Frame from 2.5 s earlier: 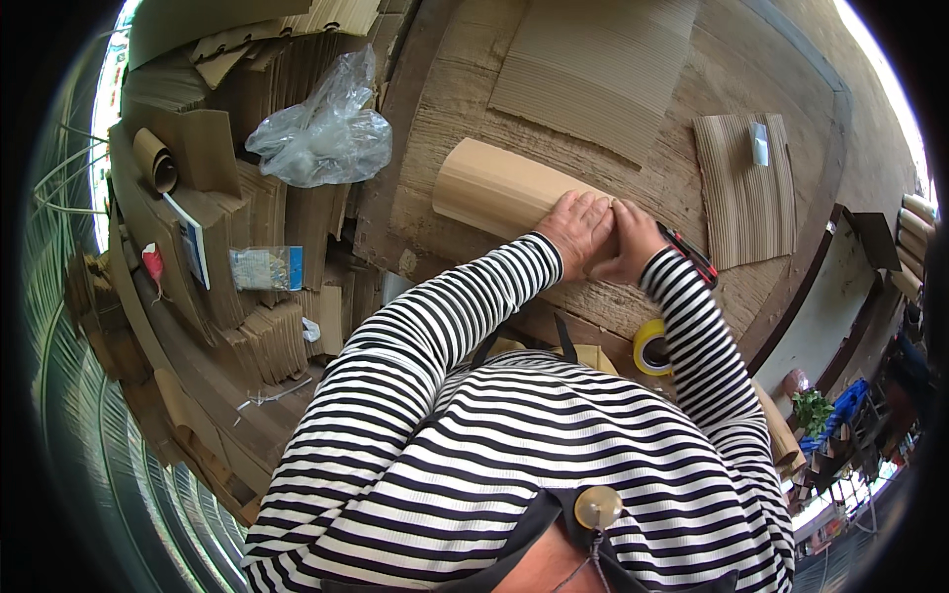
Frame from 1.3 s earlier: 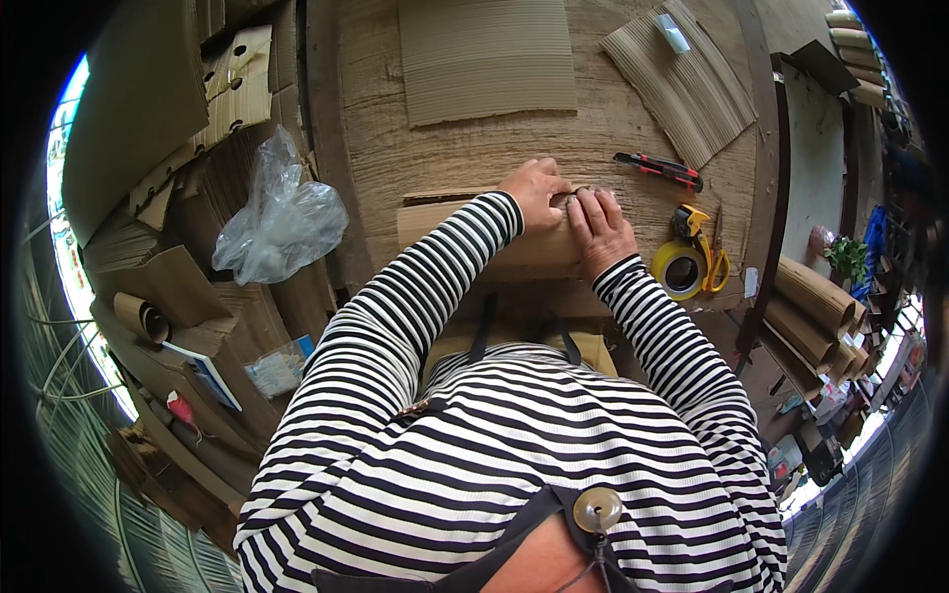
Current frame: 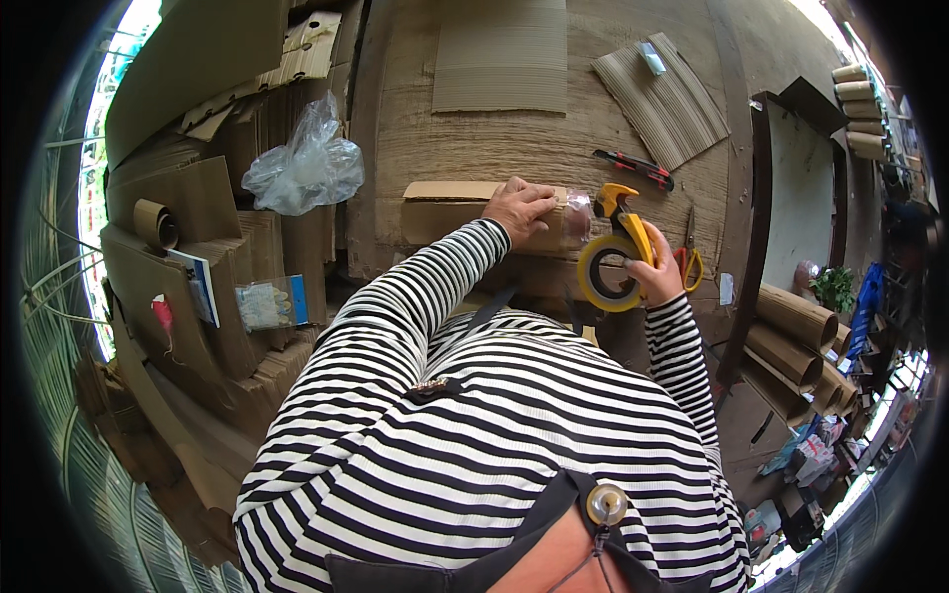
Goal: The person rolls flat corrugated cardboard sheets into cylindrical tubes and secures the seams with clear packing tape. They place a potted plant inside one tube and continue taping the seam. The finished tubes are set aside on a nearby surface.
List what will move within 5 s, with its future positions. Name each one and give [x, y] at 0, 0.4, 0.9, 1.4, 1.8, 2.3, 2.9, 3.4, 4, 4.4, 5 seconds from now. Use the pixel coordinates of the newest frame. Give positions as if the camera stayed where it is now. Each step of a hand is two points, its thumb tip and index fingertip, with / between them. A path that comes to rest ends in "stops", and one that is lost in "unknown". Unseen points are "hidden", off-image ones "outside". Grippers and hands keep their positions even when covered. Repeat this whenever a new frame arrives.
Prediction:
rolled cardboard tube with plant pot: [477, 213] [479, 210] [480, 211] [489, 203] [490, 196] [495, 231] [502, 188] [491, 149] [500, 114] [505, 125] [481, 179]
yellow tape dispenser: [618, 251] [564, 209] [555, 203] [538, 256] [551, 263] [564, 329] [569, 225] [574, 280] [584, 127] [588, 173] [569, 195]
left hand: [541, 229]/[554, 202] [549, 225]/[559, 206] [560, 225]/[567, 210] [551, 227]/[565, 196] [548, 227]/[568, 191] [540, 229]/[561, 190] [536, 179]/[555, 148] [539, 197]/[557, 136] [539, 133]/[547, 74] [542, 131]/[545, 70] [514, 177]/[528, 124]
right hand: [629, 260]/[639, 222] [584, 211]/[605, 184] [577, 207]/[600, 179] [576, 282]/[601, 244] [554, 293]/[579, 258] [538, 362]/[566, 324] [548, 260]/[570, 223] [543, 314]/[567, 276] [551, 164]/[574, 132] [567, 219]/[580, 181] [552, 247]/[564, 205]

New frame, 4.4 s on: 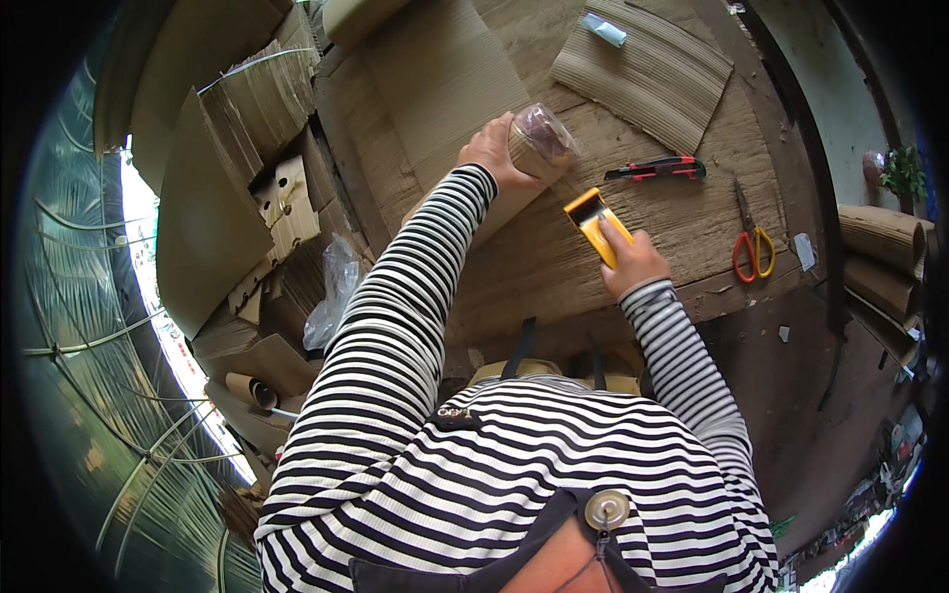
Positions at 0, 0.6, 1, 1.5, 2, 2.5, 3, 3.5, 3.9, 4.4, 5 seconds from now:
rolled cardboard tube with plant pot: [501, 197] [508, 258] [498, 250] [490, 241] [482, 247] [494, 254] [478, 243] [500, 237] [510, 276] [470, 251] [441, 232]
yellow tape dispenser: [599, 227] [589, 266] [567, 252] [580, 238] [569, 258] [569, 258] [585, 252] [597, 253] [583, 264] [506, 241] [473, 204]
left hand: [540, 183]/[507, 113] [538, 242]/[527, 175] [532, 220]/[492, 157] [524, 215]/[491, 149] [545, 235]/[492, 179] [544, 245]/[496, 197] [552, 222]/[496, 168] [524, 216]/[486, 159] [528, 228]/[529, 193] [515, 220]/[466, 175] [455, 202]/[427, 154]
right hand: [607, 266]/[603, 220] [602, 305]/[596, 259] [597, 299]/[579, 246] [605, 270]/[591, 234] [516, 149]/[529, 149] [544, 147]/[548, 149] [609, 285]/[606, 235] [619, 287]/[607, 246] [618, 291]/[604, 250] [562, 281]/[538, 226] [511, 235]/[495, 191]

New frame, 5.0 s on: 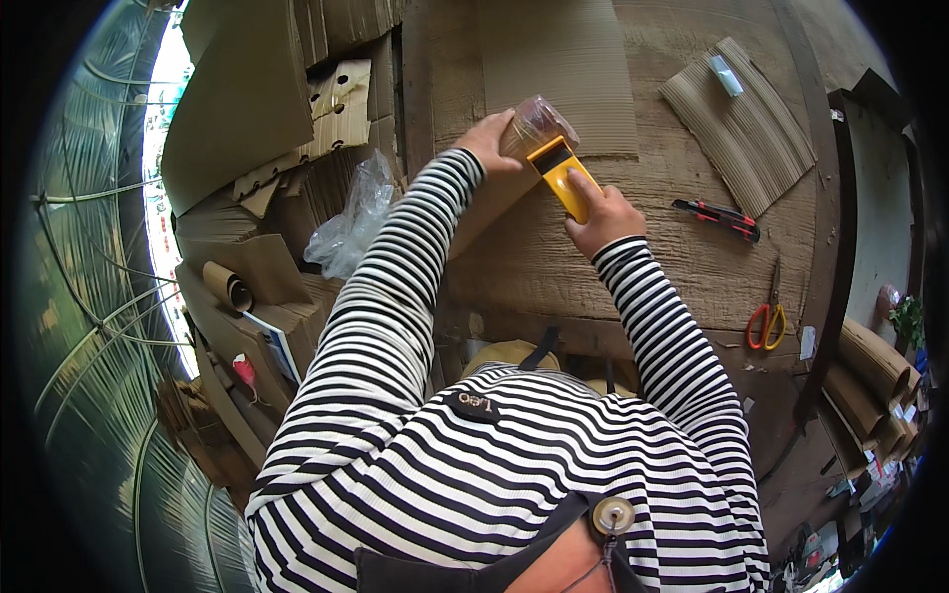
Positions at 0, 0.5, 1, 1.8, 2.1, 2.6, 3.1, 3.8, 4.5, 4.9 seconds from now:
rolled cardboard tube with plant pot: [495, 190] [505, 178] [528, 266] [521, 234] [509, 223] [535, 233] [531, 242] [531, 225] [531, 206] [533, 261]
yellow tape dispenser: [564, 178] [589, 198] [608, 270] [653, 331] [595, 243] [648, 327] [575, 294] [684, 283] [606, 360] [608, 385]
left hand: [522, 166]/[511, 108] [531, 159]/[502, 99] [559, 235]/[576, 192] [571, 229]/[547, 158] [540, 199]/[543, 138] [588, 271]/[610, 208] [568, 292]/[565, 227] [602, 280]/[615, 214] [615, 247]/[619, 182] [590, 307]/[586, 246]
right hand: [572, 221]/[575, 173] [611, 242]/[605, 199] [632, 323]/[635, 280] [657, 372]/[662, 325] [609, 278]/[610, 244] [677, 353]/[697, 306] [621, 293]/[603, 258] [687, 275]/[687, 236] [607, 356]/[610, 325] [630, 388]/[619, 349]

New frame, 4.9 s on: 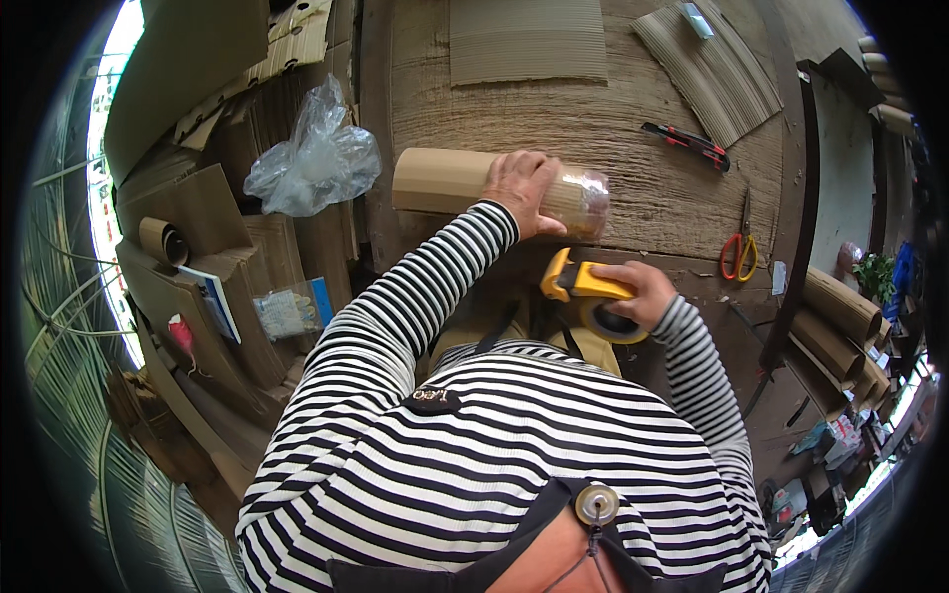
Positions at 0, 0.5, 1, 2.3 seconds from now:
rolled cardboard tube with plant pot: [492, 187] [498, 210] [487, 205] [508, 175]
yellow tape dispenser: [598, 292] [606, 208] [640, 220] [620, 319]
left hand: [559, 227]/[555, 162] [546, 264]/[519, 193] [561, 244]/[558, 170] [402, 183]/[410, 167]
right hand: [609, 311]/[594, 269] [614, 214]/[584, 190] [646, 220]/[639, 186] [617, 329]/[640, 296]

